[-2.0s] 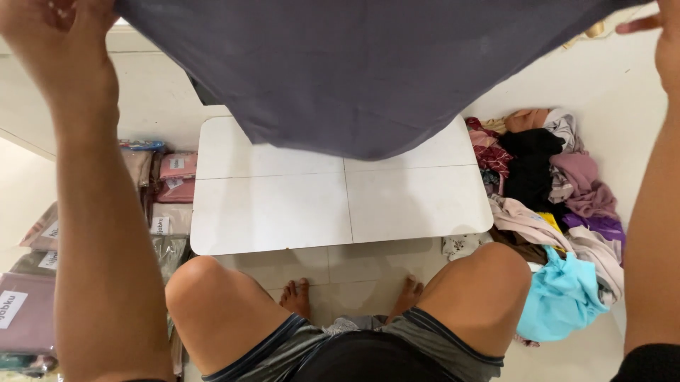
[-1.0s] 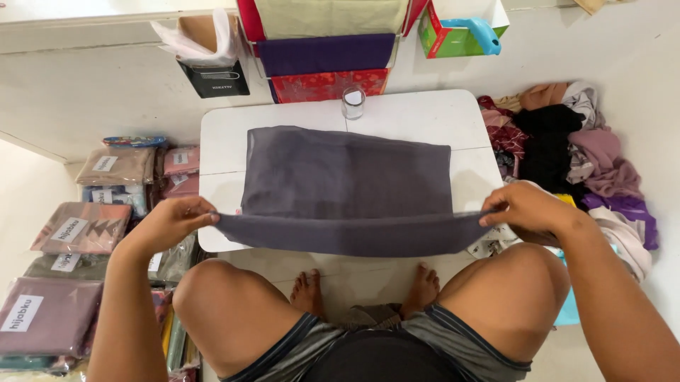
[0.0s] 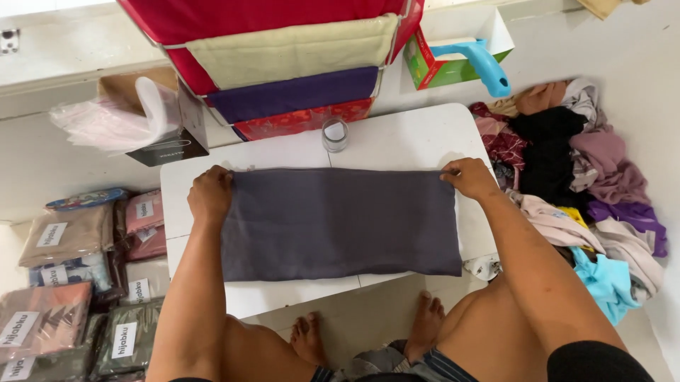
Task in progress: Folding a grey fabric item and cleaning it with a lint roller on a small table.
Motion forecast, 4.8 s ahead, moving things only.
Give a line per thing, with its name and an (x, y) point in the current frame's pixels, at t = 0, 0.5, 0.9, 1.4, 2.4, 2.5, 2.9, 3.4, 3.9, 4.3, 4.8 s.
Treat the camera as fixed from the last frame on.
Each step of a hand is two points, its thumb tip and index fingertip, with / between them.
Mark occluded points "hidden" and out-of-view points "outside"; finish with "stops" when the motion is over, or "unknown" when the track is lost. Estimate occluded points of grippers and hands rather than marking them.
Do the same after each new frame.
grey fabric: (340, 224) (339, 222) (342, 214) (339, 230) (354, 261) (353, 241) (343, 216) (337, 241) (341, 252) (346, 259) (349, 255)
left hand: (227, 179)/(227, 178) (277, 214)/(272, 184) (280, 218)/(267, 187) (258, 295)/(252, 268) (223, 216)/(229, 206) (230, 207)/(236, 200) (242, 188)/(240, 176) (245, 258)/(243, 259) (258, 261)/(254, 262) (260, 254)/(254, 253) (255, 256)/(250, 261)
right hand: (445, 178)/(444, 175) (403, 206)/(414, 175) (401, 189)/(407, 154) (435, 264)/(431, 235) (471, 180)/(460, 172) (456, 170)/(448, 162) (439, 149)/(441, 131) (382, 241)/(374, 220) (365, 275)/(358, 255) stops

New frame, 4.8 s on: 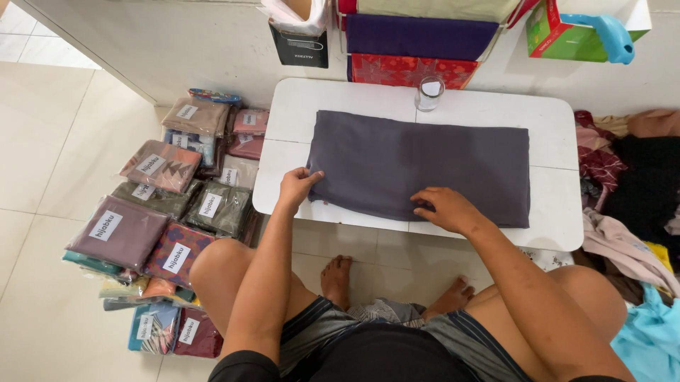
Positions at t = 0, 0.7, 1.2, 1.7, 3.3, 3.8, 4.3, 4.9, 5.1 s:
grey fabric: (420, 171) (396, 181) stops
blue lint roller: (610, 35) (610, 35) (610, 35) (610, 35) (476, 166) (428, 143) (512, 154) (464, 167) (510, 164)
left hand: (321, 176)/(316, 180) (298, 168)/(288, 168) (348, 192)/(339, 167) (344, 178)/(338, 148) outside (362, 262)/(370, 235) outside/(647, 380) (306, 175)/(317, 145) (311, 167)/(315, 135)
right hand: (419, 211)/(415, 202) (425, 206)/(423, 196) (463, 196)/(491, 175) (448, 184)/(467, 158) (503, 173)/(493, 157) (458, 138)/(441, 126) (542, 159)/(529, 143) (494, 168)/(482, 153) (540, 168)/(527, 150)

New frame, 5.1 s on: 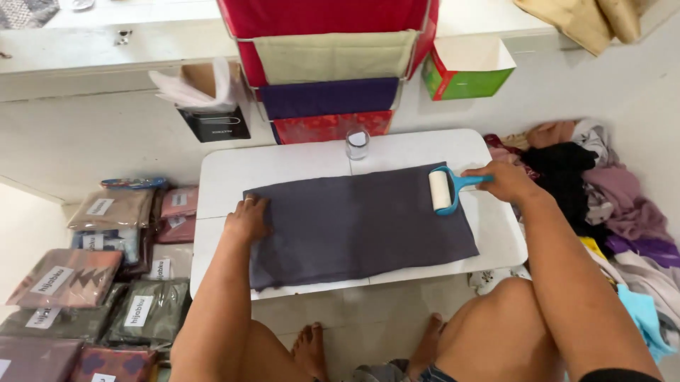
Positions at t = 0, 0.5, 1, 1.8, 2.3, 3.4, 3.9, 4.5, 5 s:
blue lint roller: (449, 189) (331, 191) (283, 204) (388, 190) (374, 200) (466, 197) (367, 206) (430, 204) (433, 228)
left hand: (268, 231)/(266, 199) (254, 198)/(243, 184) (245, 198)/(237, 182) (260, 242)/(259, 229) (281, 261)/(287, 201) (274, 268)/(279, 205) (277, 278)/(278, 214) (287, 269)/(282, 217) (279, 278)/(284, 216)
right hand: (475, 186)/(460, 173) (363, 186)/(348, 178) (319, 192)/(301, 184) (411, 182)/(395, 173) (402, 201)/(389, 191) (496, 201)/(477, 189) (395, 210)/(379, 200) (459, 210)/(442, 198) (468, 235)/(447, 222)

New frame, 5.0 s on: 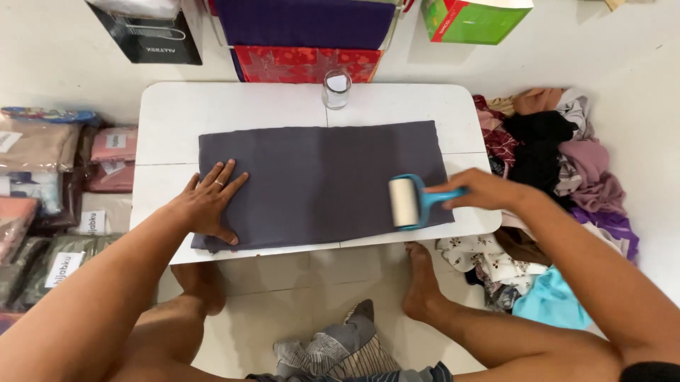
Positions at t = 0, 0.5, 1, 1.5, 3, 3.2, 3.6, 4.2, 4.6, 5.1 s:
blue lint roller: (413, 201) (396, 204) (220, 217) (222, 224) (199, 183) (245, 167) (235, 151) (253, 155) (370, 144) (354, 139)
left hand: (236, 243)/(245, 174) (224, 219)/(229, 164) (208, 171)/(222, 143) (203, 175)/(216, 147) (187, 173)/(187, 145) (187, 175)/(193, 148) (182, 184)/(185, 144) (216, 198)/(221, 158) (214, 201)/(215, 163) (220, 199)/(226, 159)
right hand: (446, 209)/(425, 194) (424, 207)/(406, 193) (254, 221)/(236, 208) (239, 222)/(226, 213) (227, 181)/(209, 172) (268, 160)/(254, 154) (250, 144)/(244, 142) (288, 159)/(266, 147) (399, 148)/(385, 136) (381, 140)/(364, 130)

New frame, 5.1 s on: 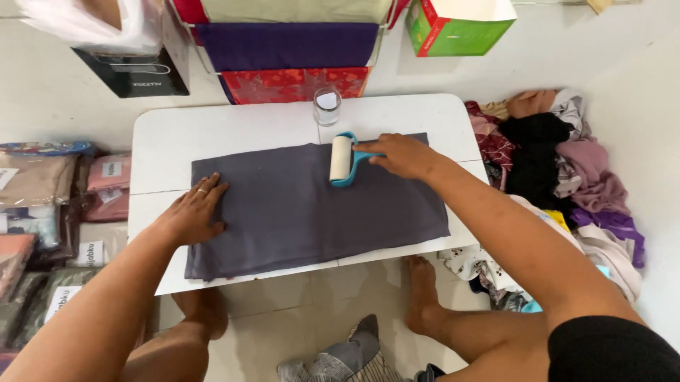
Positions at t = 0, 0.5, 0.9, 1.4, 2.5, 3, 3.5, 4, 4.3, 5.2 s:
blue lint roller: (347, 158) (425, 158) (336, 190) (451, 184) (230, 187) (208, 192) (267, 228) (226, 243) (208, 240) (257, 236)
left hand: (219, 226)/(223, 185) (216, 229)/(224, 189) (215, 235)/(222, 187) (211, 239)/(217, 184) (183, 219)/(177, 181) (176, 219)/(172, 181) (172, 218)/(176, 182) (174, 220)/(176, 184) (175, 220)/(178, 184) (218, 265)/(226, 209)
right hand: (375, 157)/(357, 148) (443, 159)/(431, 148) (363, 192)/(344, 183) (482, 185)/(459, 174) (251, 176)/(239, 169) (227, 181)/(212, 174) (281, 222)/(272, 215) (242, 241)/(229, 232) (238, 241)/(224, 232) (286, 238)/(266, 228)

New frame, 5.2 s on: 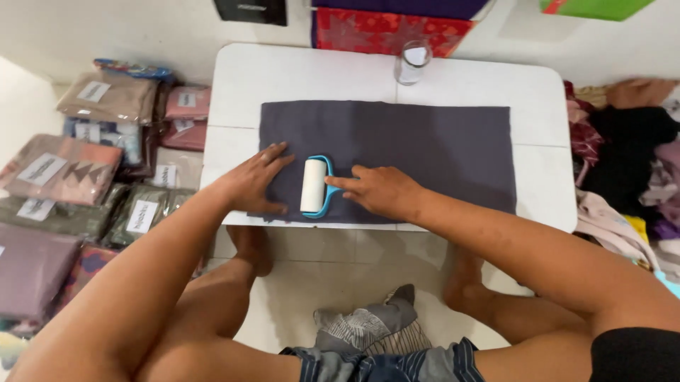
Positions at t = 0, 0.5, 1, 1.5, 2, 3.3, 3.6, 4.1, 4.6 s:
blue lint roller: (320, 186) (503, 195) (542, 193) (496, 170) (490, 119) (499, 223) (459, 204) (443, 120) (433, 200)
left hand: (277, 209)/(290, 156) (271, 225)/(288, 160) (282, 203)/(286, 153) (267, 205)/(279, 149) (271, 203)/(283, 150) (275, 198)/(282, 150) (279, 188)/(284, 153) (277, 189)/(283, 150) (282, 187)/(283, 152)
right hand: (349, 192)/(329, 180) (538, 208)/(514, 190) (581, 200)/(553, 182) (516, 183)/(517, 164) (505, 140)/(506, 126) (519, 208)/(527, 215) (488, 203)/(487, 186) (451, 146)/(456, 126) (445, 221)/(449, 200)

